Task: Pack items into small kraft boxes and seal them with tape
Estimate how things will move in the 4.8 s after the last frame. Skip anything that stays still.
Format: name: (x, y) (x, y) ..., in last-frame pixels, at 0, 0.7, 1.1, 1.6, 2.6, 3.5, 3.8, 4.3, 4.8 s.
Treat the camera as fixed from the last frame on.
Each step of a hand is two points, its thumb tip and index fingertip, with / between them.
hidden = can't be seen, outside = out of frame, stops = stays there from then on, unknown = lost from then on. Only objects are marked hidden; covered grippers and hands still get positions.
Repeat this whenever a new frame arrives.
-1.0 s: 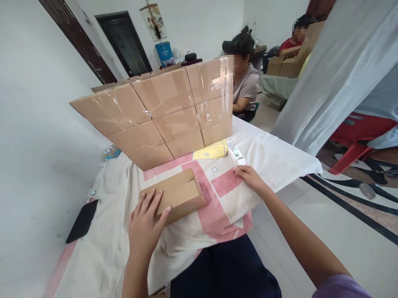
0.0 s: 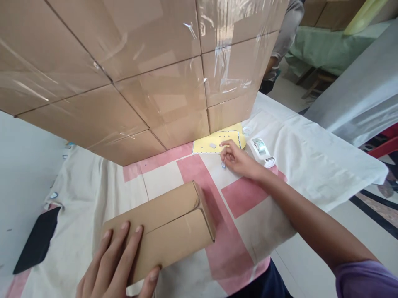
small blue-bordered white label: (223, 165) (223, 165) (223, 165) (201, 158) (196, 157) hidden hidden hidden hidden
small blue-bordered white label: (213, 146) (215, 147) hidden hidden hidden (224, 180) stops
right hand: (226, 159)/(219, 145) (214, 146)/(215, 149) (208, 165)/(198, 153) (207, 166)/(197, 154) (205, 166)/(197, 152) (204, 158)/(204, 143) (209, 152)/(213, 142) (207, 157)/(206, 143) (227, 178)/(217, 175)

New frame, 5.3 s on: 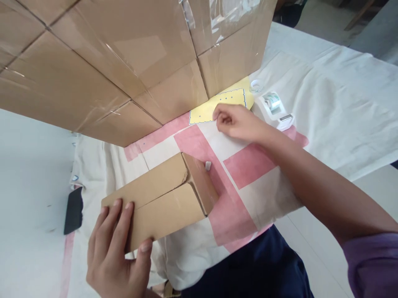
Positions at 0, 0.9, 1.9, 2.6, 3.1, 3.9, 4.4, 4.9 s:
small kraft box: (160, 199) (159, 200) (159, 201) (153, 204) (161, 210) outside outside (166, 267)
left hand: (143, 229)/(127, 203) (144, 230)/(128, 205) (146, 234)/(129, 208) (146, 230)/(127, 211) (154, 234)/(137, 210) outside unknown
right hand: (221, 127)/(213, 123) (228, 113)/(221, 95) (213, 164)/(198, 157) (233, 117)/(229, 113) (224, 174)/(216, 163) outside outside (152, 246)/(134, 213)

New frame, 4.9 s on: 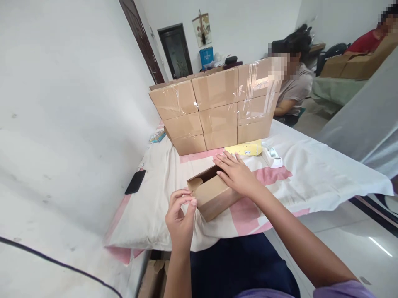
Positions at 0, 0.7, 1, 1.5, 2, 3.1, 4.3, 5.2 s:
small kraft box: (215, 190) (218, 186) (216, 184) stops
strip of clear tape: (193, 196) (217, 183) (216, 180) stops
left hand: (193, 199)/(194, 200) (214, 178)/(215, 179) (213, 177)/(213, 177) (213, 175)/(212, 174) (217, 179)/(213, 175) (218, 182)/(214, 175) (216, 182)/(211, 177) (215, 183)/(210, 176)
right hand: (219, 171)/(213, 162) (223, 172)/(216, 170) stops

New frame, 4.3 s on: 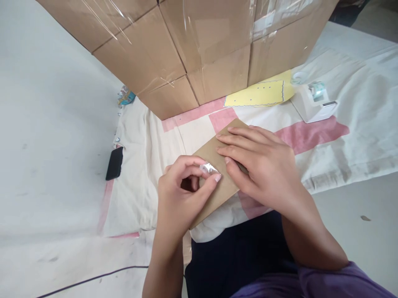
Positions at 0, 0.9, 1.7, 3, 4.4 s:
small kraft box: (219, 170) (219, 171) (216, 178) (205, 181) (211, 186)
small blue-bordered white label: hidden hidden hidden (261, 141) (264, 97)
strip of clear tape: (210, 170) (211, 169) (211, 166) (191, 179) (194, 194)
left hand: (217, 175)/(206, 168) (214, 173)/(204, 164) (207, 164)/(202, 154) (180, 172)/(179, 165) (179, 179)/(178, 170)
right hand: (228, 157)/(215, 154) (228, 158)/(215, 155) (230, 158)/(216, 156) (267, 141)/(259, 142) (262, 99)/(265, 106)

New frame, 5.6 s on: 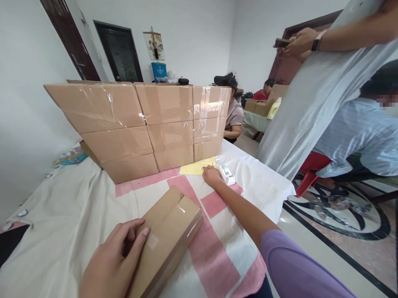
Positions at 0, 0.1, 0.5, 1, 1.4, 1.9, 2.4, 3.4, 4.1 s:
strip of clear tape: (152, 241) (155, 242) (162, 235) (156, 241) (156, 240) (159, 229) (167, 227) stops
left hand: (148, 230)/(143, 226) (149, 230)/(144, 226) (158, 225)/(153, 221) (150, 230)/(146, 226) (153, 234)/(145, 225) (160, 225)/(155, 221) (190, 176)/(186, 177) (185, 172)/(181, 175) (186, 174)/(183, 179)
right hand: (202, 175)/(203, 170) (203, 174)/(203, 170) (205, 171)/(204, 173) (206, 171)/(205, 170) (205, 172)/(205, 172) (208, 169)/(204, 169) (200, 171)/(199, 168) (205, 173)/(201, 175) (201, 170)/(197, 169)

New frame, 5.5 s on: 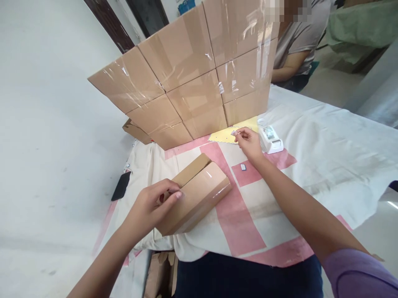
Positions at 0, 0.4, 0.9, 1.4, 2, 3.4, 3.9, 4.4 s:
small kraft box: (192, 194) (193, 193) (194, 192) (197, 189) (197, 191) (170, 191) stops
small blue-bordered white label: (234, 133) (232, 137) (232, 137) (231, 138) (231, 138) (198, 175) stops
strip of clear tape: (177, 194) (180, 190) (183, 191) (184, 192) (185, 189) hidden hidden hidden
left hand: (180, 192)/(179, 197) (178, 187)/(178, 197) (181, 186)/(181, 191) (184, 197)/(185, 191) (190, 215)/(188, 191) (158, 206)/(160, 183) stops
right hand: (233, 133)/(235, 135) (231, 136)/(233, 138) (232, 137)/(234, 138) (231, 138)/(233, 139) (231, 138)/(233, 139) (203, 182)/(196, 182) (203, 179)/(192, 174) (205, 184)/(193, 181)

